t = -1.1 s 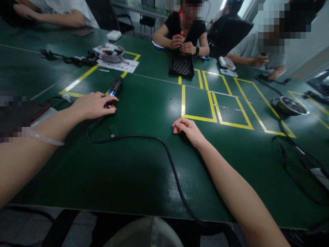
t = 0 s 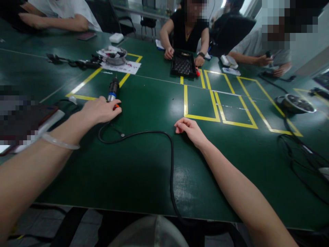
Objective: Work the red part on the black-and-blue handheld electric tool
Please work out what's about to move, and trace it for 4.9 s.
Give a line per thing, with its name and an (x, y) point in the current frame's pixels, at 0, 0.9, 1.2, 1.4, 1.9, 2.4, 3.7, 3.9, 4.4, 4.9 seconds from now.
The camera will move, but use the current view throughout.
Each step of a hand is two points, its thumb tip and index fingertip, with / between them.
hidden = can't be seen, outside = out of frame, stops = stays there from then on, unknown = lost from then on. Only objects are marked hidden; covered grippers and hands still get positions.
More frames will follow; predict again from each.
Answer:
black-and-blue corded electric screwdriver: (112, 97) (171, 116) stops
left hand: (123, 107)/(119, 101) (179, 135)/(177, 120) (177, 136)/(176, 120) (176, 136)/(176, 119) (176, 136)/(177, 120) (175, 135)/(176, 120) stops
right hand: (177, 123)/(176, 127) (174, 129)/(177, 129) (177, 128)/(179, 128) (176, 129)/(179, 129) (176, 130)/(178, 130) (175, 130)/(177, 130) (175, 130)/(178, 130) (175, 130)/(178, 130) (175, 130)/(177, 130) (179, 131)/(177, 127)

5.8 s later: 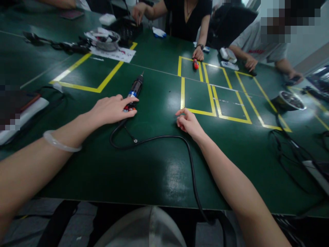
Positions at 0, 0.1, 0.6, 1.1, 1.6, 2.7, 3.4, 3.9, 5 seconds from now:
black-and-blue corded electric screwdriver: (133, 95) (125, 92) (81, 73) (83, 73) (128, 93) (168, 107) stops
left hand: (138, 110)/(137, 99) (132, 106)/(129, 96) (101, 87)/(88, 76) (100, 83)/(93, 77) (137, 106)/(134, 97) (175, 129)/(173, 113) stops
right hand: (179, 120)/(177, 115) (179, 120)/(177, 116) (178, 120)/(175, 117) (177, 121)/(173, 119) (175, 118)/(173, 120) (174, 120)/(175, 119) (173, 124)/(175, 122) (172, 123)/(175, 121) (176, 121)/(173, 117)

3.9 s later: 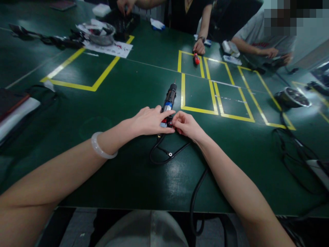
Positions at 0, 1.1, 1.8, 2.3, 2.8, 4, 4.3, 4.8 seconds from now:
black-and-blue corded electric screwdriver: (168, 106) (168, 106) (149, 100) (90, 74) hidden (165, 106) stops
left hand: (174, 130)/(173, 112) (176, 128)/(173, 111) (153, 118)/(153, 104) (103, 88)/(96, 79) unknown
right hand: (172, 123)/(175, 122) (176, 121)/(173, 116) (178, 118)/(175, 114) (177, 119)/(174, 117) (177, 119)/(173, 118) (169, 120)/(173, 118) (176, 118)/(178, 117) (174, 122)/(175, 121)

